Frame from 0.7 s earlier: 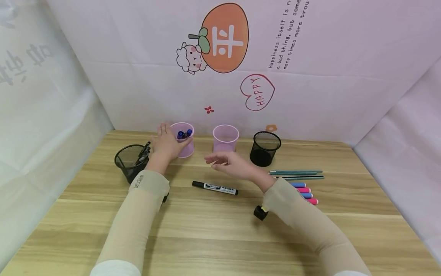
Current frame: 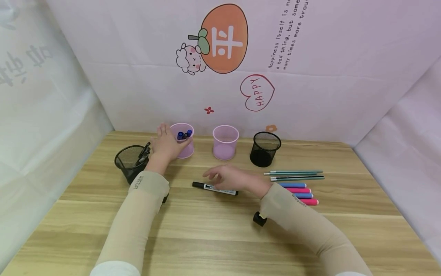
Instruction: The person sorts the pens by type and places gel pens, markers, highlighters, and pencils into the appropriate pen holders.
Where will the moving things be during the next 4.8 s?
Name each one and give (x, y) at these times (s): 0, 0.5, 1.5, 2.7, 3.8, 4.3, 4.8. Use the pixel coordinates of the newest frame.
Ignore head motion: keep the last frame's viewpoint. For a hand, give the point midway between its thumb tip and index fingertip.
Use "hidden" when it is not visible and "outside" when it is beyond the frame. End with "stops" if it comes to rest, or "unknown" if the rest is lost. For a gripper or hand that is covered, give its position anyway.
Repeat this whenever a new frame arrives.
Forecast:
black-capped white marker: (215, 189) (215, 188) (215, 177) (209, 121) (193, 124) (191, 133) (192, 132)
right hand: (213, 183) (215, 186) (216, 176) (214, 119) (200, 119) (201, 124) (203, 124)

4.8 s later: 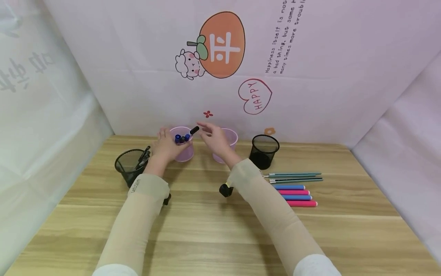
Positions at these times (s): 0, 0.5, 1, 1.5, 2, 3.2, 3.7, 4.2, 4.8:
left hand: (183, 134) (186, 132) (193, 127) (203, 127) (216, 137) (228, 138) stops
right hand: (202, 128) (205, 128) (208, 129) (217, 133) (233, 141) (279, 146) (290, 149) (291, 159) (292, 168)

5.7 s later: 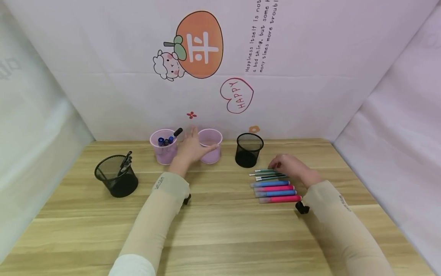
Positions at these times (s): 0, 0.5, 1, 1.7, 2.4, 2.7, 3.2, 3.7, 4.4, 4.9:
teal pencil with white eraser: (278, 170) (278, 169) (277, 169) (277, 166) (270, 164) (265, 160) (257, 149) (252, 140) (247, 119) (231, 125)
right hand: (276, 169) (275, 169) (275, 169) (277, 167) (271, 163) (267, 161) (260, 147) (255, 136) (253, 115) (237, 122)

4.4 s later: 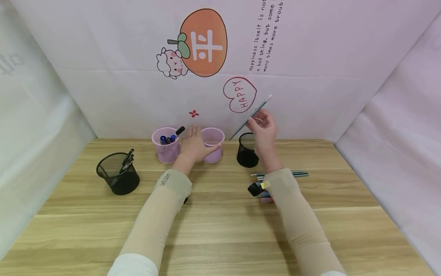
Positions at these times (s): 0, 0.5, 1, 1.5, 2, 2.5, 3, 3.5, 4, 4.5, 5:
teal pencil with white eraser: (250, 118) (234, 124) (221, 137) stops
teal pencil with white eraser: (261, 175) (261, 175) (261, 175) (261, 175) (261, 175) (261, 175) (261, 175) (261, 175) (261, 175) (273, 174) (275, 173)
right hand: (256, 114) (239, 122) (236, 126) (245, 124) (248, 121) (261, 123) (276, 133) (278, 147) (277, 165) (278, 172) (279, 172)

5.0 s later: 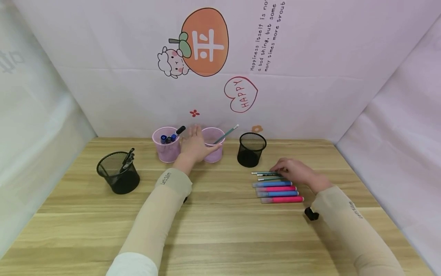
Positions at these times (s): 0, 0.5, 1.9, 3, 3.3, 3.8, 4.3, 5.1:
teal pencil with white eraser: (277, 173) (277, 173) (276, 169) (264, 143) (260, 137) (254, 123) (245, 115) (225, 116)
right hand: (279, 172) (281, 171) (282, 170) (272, 146) (266, 138) (259, 126) (248, 117) (228, 119)

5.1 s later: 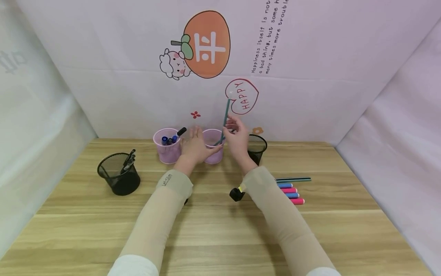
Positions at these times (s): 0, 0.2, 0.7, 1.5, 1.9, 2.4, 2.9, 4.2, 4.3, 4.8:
teal pencil with white eraser: (226, 118) (223, 118) (220, 130) stops
right hand: (229, 121) (227, 122) (226, 126) (228, 131) (238, 134) (253, 142) (269, 154) (285, 176) stops

